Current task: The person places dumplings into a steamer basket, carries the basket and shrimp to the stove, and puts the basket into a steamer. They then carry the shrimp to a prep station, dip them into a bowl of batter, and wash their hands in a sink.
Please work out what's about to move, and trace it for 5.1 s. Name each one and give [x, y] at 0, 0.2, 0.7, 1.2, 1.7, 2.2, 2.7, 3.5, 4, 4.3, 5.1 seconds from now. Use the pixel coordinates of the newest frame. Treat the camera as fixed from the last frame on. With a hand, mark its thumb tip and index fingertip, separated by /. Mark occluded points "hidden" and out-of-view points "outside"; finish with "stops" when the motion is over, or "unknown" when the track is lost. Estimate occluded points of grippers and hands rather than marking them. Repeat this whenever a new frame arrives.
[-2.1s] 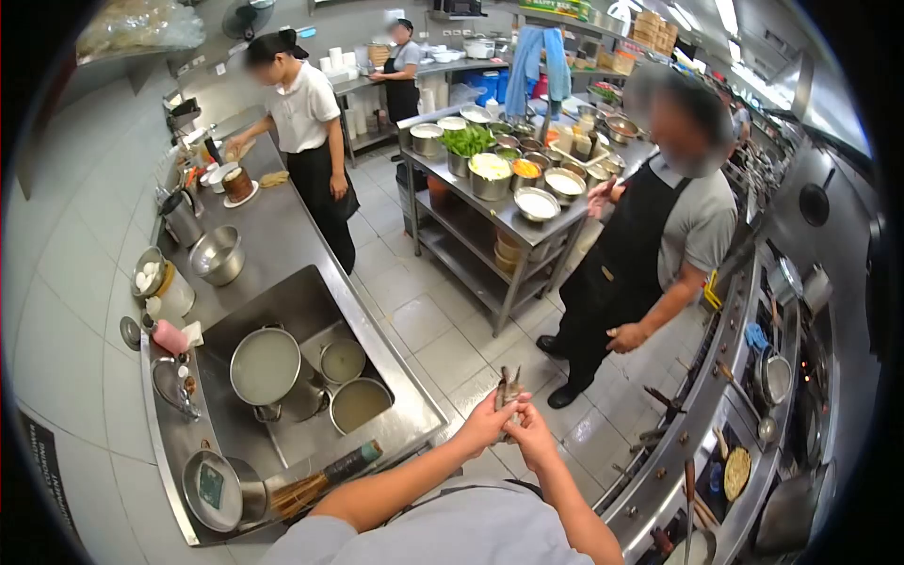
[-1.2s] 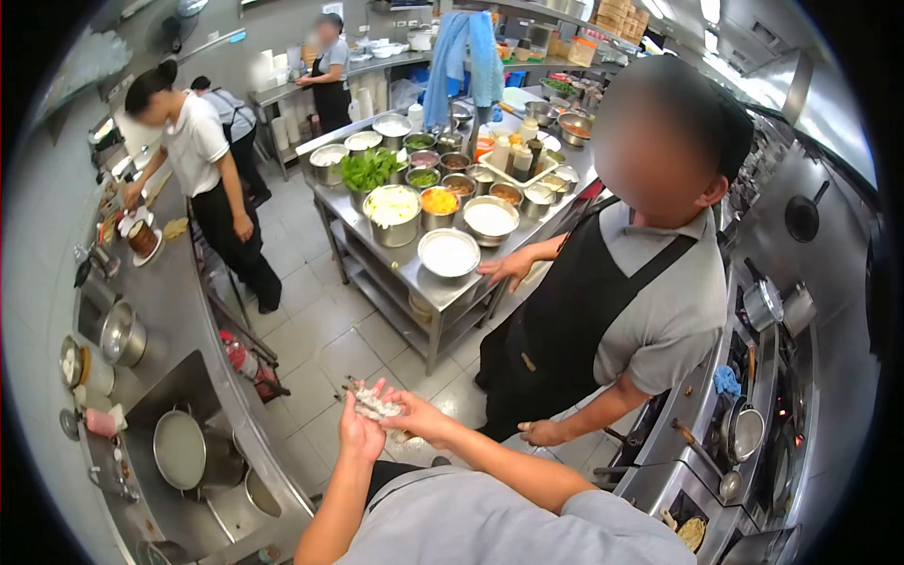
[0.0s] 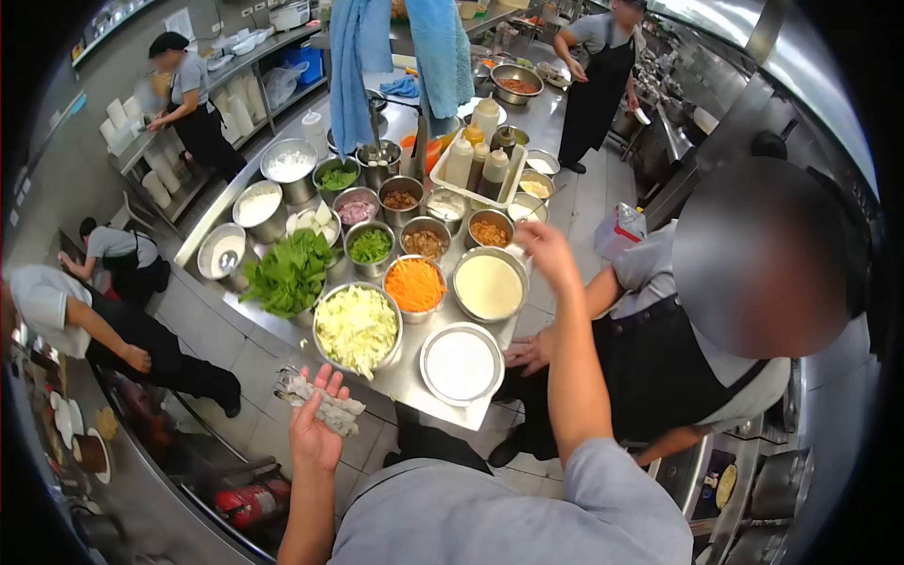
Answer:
bunch of raw shrimp: [322, 404] [324, 341] [408, 243] [435, 229] [275, 190] [203, 295] [236, 328] [201, 405] [173, 408] [167, 380] [145, 242]
left hand: [313, 388]/[308, 365] [323, 329]/[317, 306] [395, 215]/[412, 218] [423, 198]/[439, 203] [283, 197]/[285, 197] [167, 286]/[189, 280] [203, 309]/[217, 302] [194, 393]/[209, 386] [175, 403]/[184, 394] [159, 369]/[170, 368] [152, 246]/[161, 247]
right hand: [517, 237]/[513, 229] [527, 207]/[527, 205] [514, 205]/[515, 206] [476, 224]/[462, 213] [525, 185]/[527, 183] [525, 174]/[529, 175] [380, 239]/[374, 232] [202, 413]/[198, 409] [181, 418]/[175, 414] [154, 327]/[145, 310] [143, 233]/[143, 229]

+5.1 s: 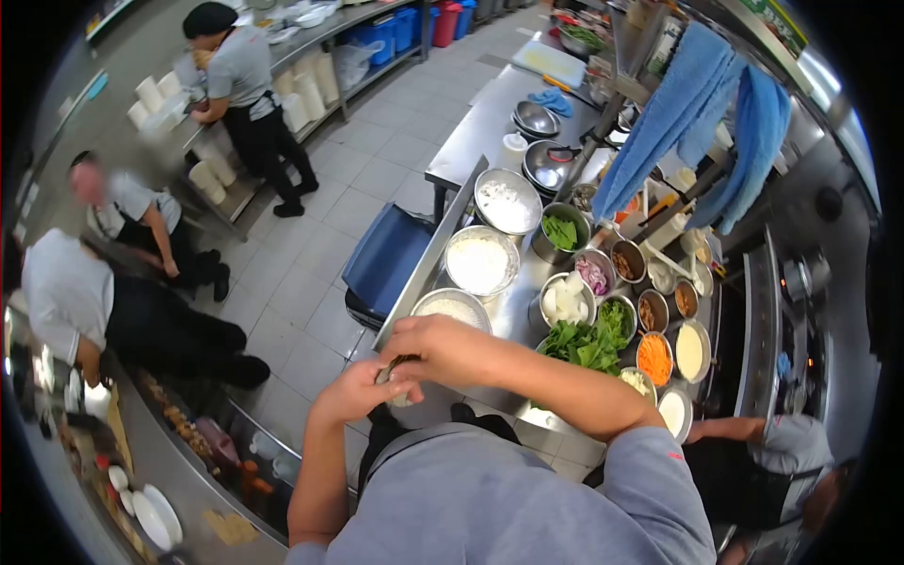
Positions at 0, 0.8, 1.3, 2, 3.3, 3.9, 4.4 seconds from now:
bunch of raw shrimp: [395, 379] [468, 253] [489, 239] hidden [664, 269] [727, 353] [727, 356]
left hand: [408, 382]/[420, 376] [318, 333]/[322, 336] [370, 395]/[368, 392] [374, 471]/[374, 472] [380, 375]/[378, 374] [400, 401]/[398, 401] [423, 417]/[419, 416]
right hand: [403, 373]/[392, 360] [476, 271]/[480, 269] [507, 218]/[507, 211] [503, 237]/[502, 236] [682, 254]/[681, 245] [723, 341]/[723, 339] [722, 349]/[720, 344]

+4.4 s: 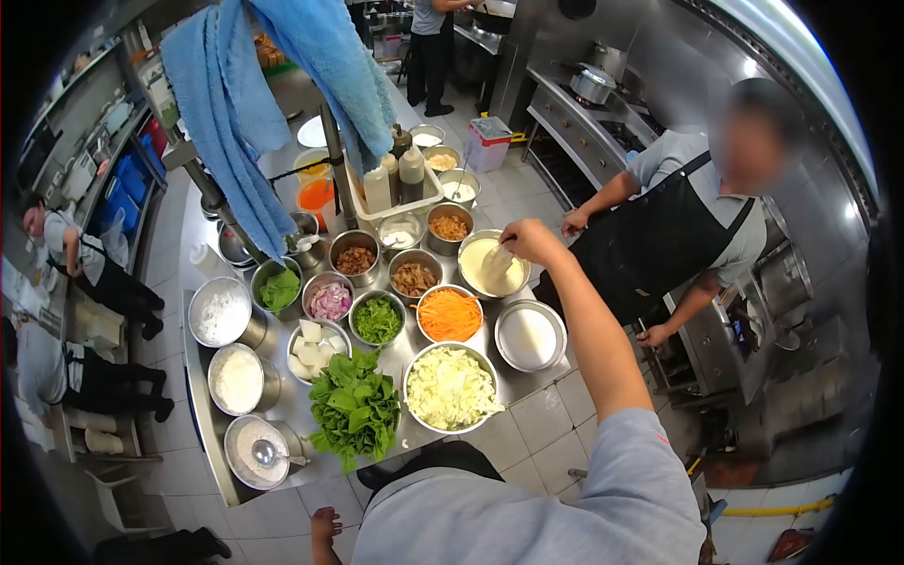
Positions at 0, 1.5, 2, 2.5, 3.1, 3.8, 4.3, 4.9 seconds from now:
bunch of raw shrimp: [497, 263] [499, 267] [499, 275] [519, 261] [539, 306] hidden hidden hidden
left hand: [333, 505]/[333, 505] [327, 502]/[328, 502] [327, 496]/[328, 496] [354, 494]/[352, 483] [381, 472]/[383, 473] [620, 522]/[614, 524] outside outside
right hand: [506, 246]/[502, 241] [507, 250]/[502, 246] [498, 261]/[495, 258] [525, 246]/[524, 240] [654, 480]/[648, 487] outside outside outside

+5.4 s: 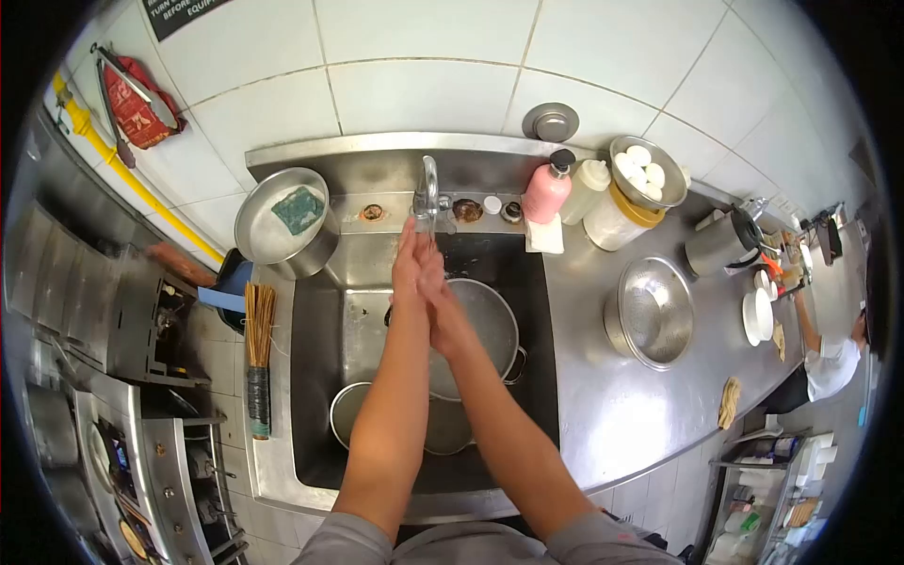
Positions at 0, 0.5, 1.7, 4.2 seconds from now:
left hand: [411, 235]/[423, 247] [411, 215]/[422, 233] unknown
right hand: [431, 268]/[419, 258] [403, 249]/[405, 237] unknown

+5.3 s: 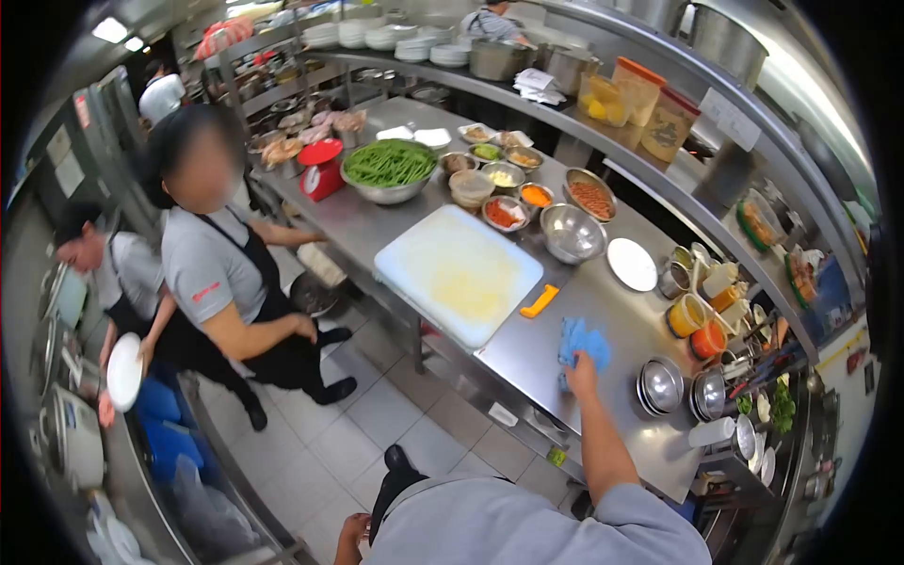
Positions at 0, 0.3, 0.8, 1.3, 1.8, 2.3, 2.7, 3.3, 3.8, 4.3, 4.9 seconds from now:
crumpled blue cloth: [583, 347] [573, 374] stops
left hand: [371, 511]/[372, 511] [329, 415]/[329, 417] [375, 416]/[375, 417] [351, 422]/[355, 419] [438, 427]/[439, 424] [467, 414]/[468, 423] [462, 411]/[466, 418] [389, 386]/[386, 389] [408, 391]/[406, 392] stops
right hand: [565, 361]/[576, 347] [551, 390]/[566, 376] [496, 452]/[501, 444] [522, 479]/[532, 475] [549, 458]/[551, 456] [534, 457]/[537, 454] [527, 459]/[531, 458] [523, 459]/[527, 458] [523, 443]/[525, 441] stops

